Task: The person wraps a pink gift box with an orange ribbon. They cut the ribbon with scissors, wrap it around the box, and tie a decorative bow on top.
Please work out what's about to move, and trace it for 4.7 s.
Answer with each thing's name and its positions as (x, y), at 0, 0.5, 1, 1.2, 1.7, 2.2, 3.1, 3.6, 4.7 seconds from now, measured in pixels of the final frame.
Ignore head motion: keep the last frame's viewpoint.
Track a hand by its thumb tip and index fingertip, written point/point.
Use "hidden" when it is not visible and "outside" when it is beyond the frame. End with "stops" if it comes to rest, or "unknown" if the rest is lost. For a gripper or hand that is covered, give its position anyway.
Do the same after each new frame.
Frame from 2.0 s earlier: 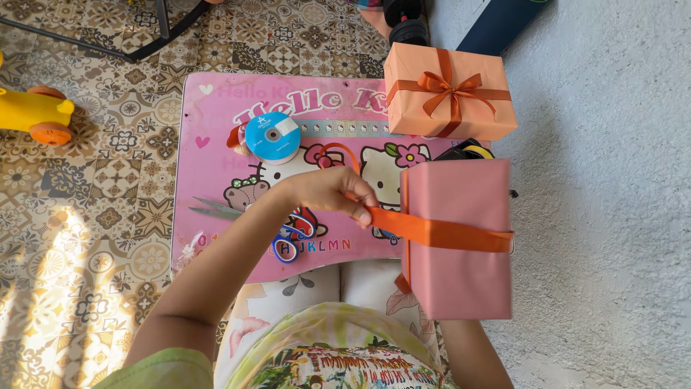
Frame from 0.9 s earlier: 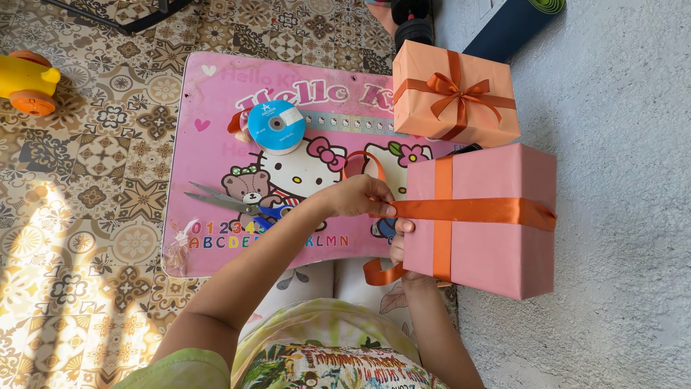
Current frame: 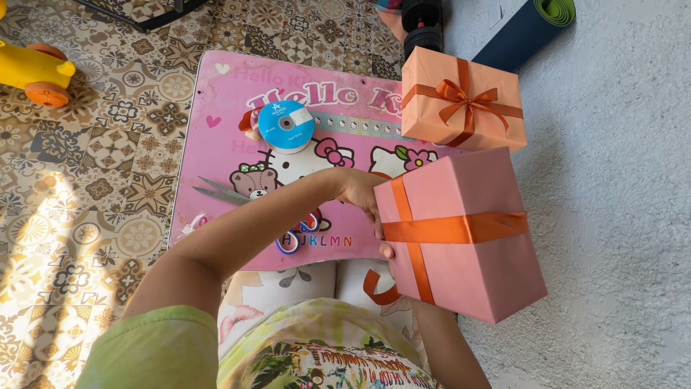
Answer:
pink gift box: (460, 232) (486, 220) (436, 229) (370, 274) (343, 247) (360, 229) (369, 211) stops
orange ribbon length: (412, 230) (462, 216) (401, 233) (393, 265) (348, 226) (371, 211) (372, 199) stops
left hand: (386, 226)/(404, 220) (409, 209)/(417, 215) (390, 208)/(410, 187) (387, 208)/(397, 206) (387, 207)/(409, 201) (374, 194)/(401, 195) (365, 212)/(360, 182) (362, 188)/(357, 186) (361, 184)/(357, 181)
right hand: (430, 233)/(404, 227) (429, 229)/(407, 227) (428, 235)/(397, 232) (411, 240)/(384, 233) (381, 231)/(371, 212) (383, 221)/(396, 193) (387, 212)/(400, 192) (390, 210)/(402, 204) (362, 215)/(385, 211)

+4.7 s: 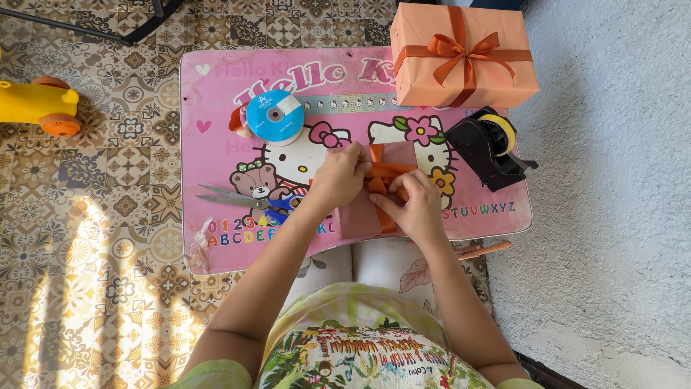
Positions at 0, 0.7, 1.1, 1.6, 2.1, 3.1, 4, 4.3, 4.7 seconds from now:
left hand: (365, 165)/(361, 162) (356, 170)/(362, 167) (372, 190)/(369, 170) (371, 190)/(369, 166) (361, 181)/(369, 168) (362, 172)/(365, 170) (357, 185)/(365, 164) (358, 179)/(366, 162) (350, 154)/(362, 145)
right hand: (371, 198)/(394, 189) (385, 187)/(393, 189) (391, 183)/(397, 184) (388, 184)/(395, 185) (391, 185)/(393, 181) (389, 187)/(396, 170) (406, 179)/(398, 179) (370, 204)/(373, 186) (381, 198)/(384, 193)

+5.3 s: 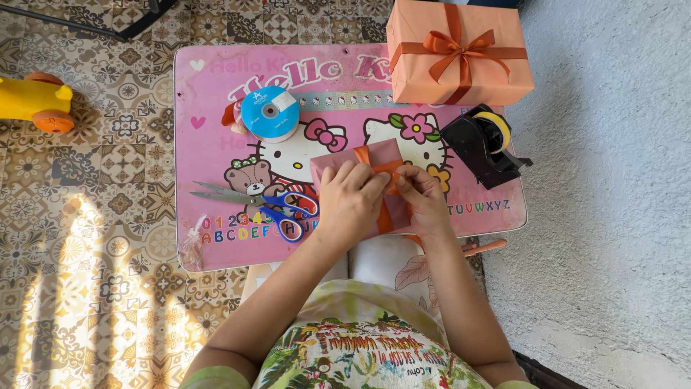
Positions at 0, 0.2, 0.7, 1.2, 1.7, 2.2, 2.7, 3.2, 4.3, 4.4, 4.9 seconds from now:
orange ribbon length: (384, 178) (376, 178) (382, 177) (385, 181) (379, 180) (385, 174) (384, 173) (379, 178) (373, 174) (373, 169) (379, 173)
left hand: (382, 185)/(386, 175) (352, 160)/(344, 151) (377, 191)/(378, 172) (372, 184)/(374, 174) (367, 177)/(365, 172) (364, 181)/(365, 169) (369, 178)/(369, 175) stops
right hand: (398, 178)/(396, 172) (403, 175)/(400, 170) (399, 181)/(396, 175) (406, 176)/(405, 171) (446, 194)/(442, 195) (475, 149)/(470, 165) (481, 172)/(464, 148) (461, 154)/(467, 136) (386, 188)/(385, 174) (384, 189)/(383, 176) (386, 187)/(389, 182)

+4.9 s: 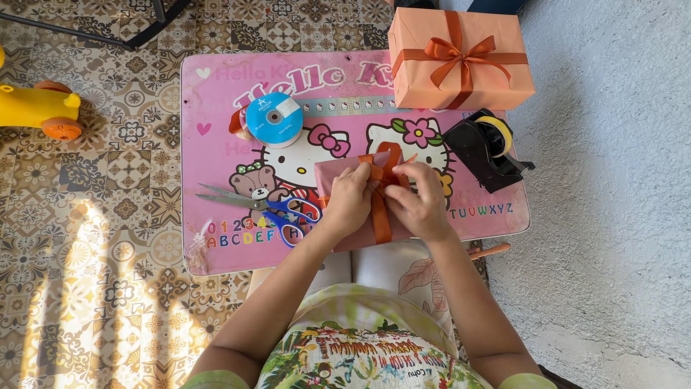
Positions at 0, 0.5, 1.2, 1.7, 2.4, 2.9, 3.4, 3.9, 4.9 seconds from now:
orange ribbon length: (380, 178) (373, 180) (371, 180) (371, 195) (375, 196) (372, 204) (369, 210) (376, 207) (377, 195)
left hand: (371, 184)/(371, 179) (367, 184)/(367, 168) (365, 176)/(364, 165) (368, 175)/(366, 170) (369, 189)/(369, 177) (342, 220)/(354, 213) (361, 207)/(366, 195) (366, 206)/(368, 199) (328, 219)/(341, 184)
right hand: (388, 192)/(391, 187) (370, 202)/(370, 196) (368, 215)/(370, 208) (333, 261)/(333, 253) (396, 231)/(398, 214) (385, 206)/(387, 189) (380, 210)/(384, 194) (393, 195)/(394, 187) (483, 188)/(473, 193)

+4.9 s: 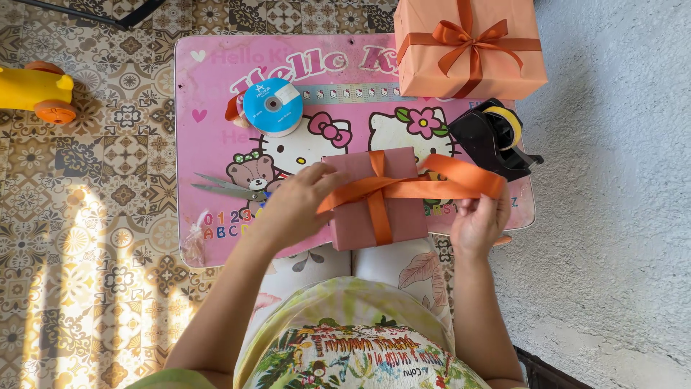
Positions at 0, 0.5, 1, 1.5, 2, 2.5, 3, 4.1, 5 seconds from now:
orange ribbon length: (380, 188) (387, 189) (384, 189) (385, 191) (382, 192) (380, 186) (378, 201) (383, 203) (383, 187)
left hand: (329, 213)/(343, 177) (368, 176)/(374, 167) (363, 217)/(360, 188) (360, 204)/(359, 201) (368, 197)/(368, 195) (365, 197)/(368, 198) (385, 193)/(395, 178) (381, 166)/(388, 161) (341, 154)/(345, 151)
right hand: (491, 182)/(480, 187) (537, 169)/(515, 186) (550, 172)/(525, 187) (539, 179)/(521, 189) (396, 240)/(389, 211) (375, 207)/(374, 199) (373, 214)/(369, 212) (387, 228)/(388, 228) (502, 151)/(489, 151)

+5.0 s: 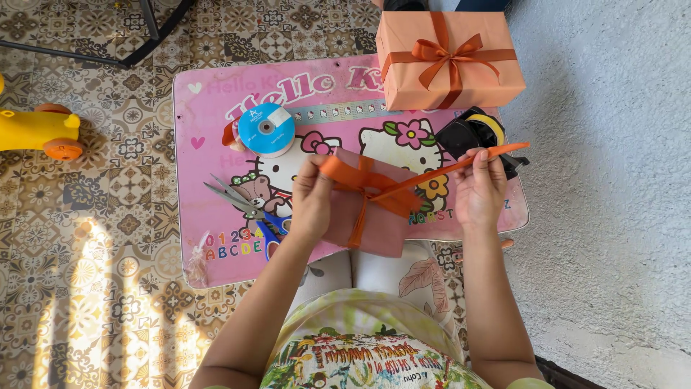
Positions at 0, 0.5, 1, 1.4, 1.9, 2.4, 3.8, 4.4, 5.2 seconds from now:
left hand: (330, 166)/(333, 163) (281, 254)/(309, 241) (372, 195)/(353, 190) (365, 197)/(369, 197) (378, 197)/(381, 192) (365, 178)/(359, 149) (359, 193)/(362, 183) (362, 193)/(363, 177) (338, 191)/(339, 187)
right hand: (485, 153)/(473, 154) (496, 146)/(485, 148) (518, 168)/(478, 173) (495, 179)/(473, 181) (413, 216)/(424, 195) (391, 218)/(402, 218) (486, 176)/(485, 163) (453, 147)/(444, 141) (394, 196)/(393, 189)

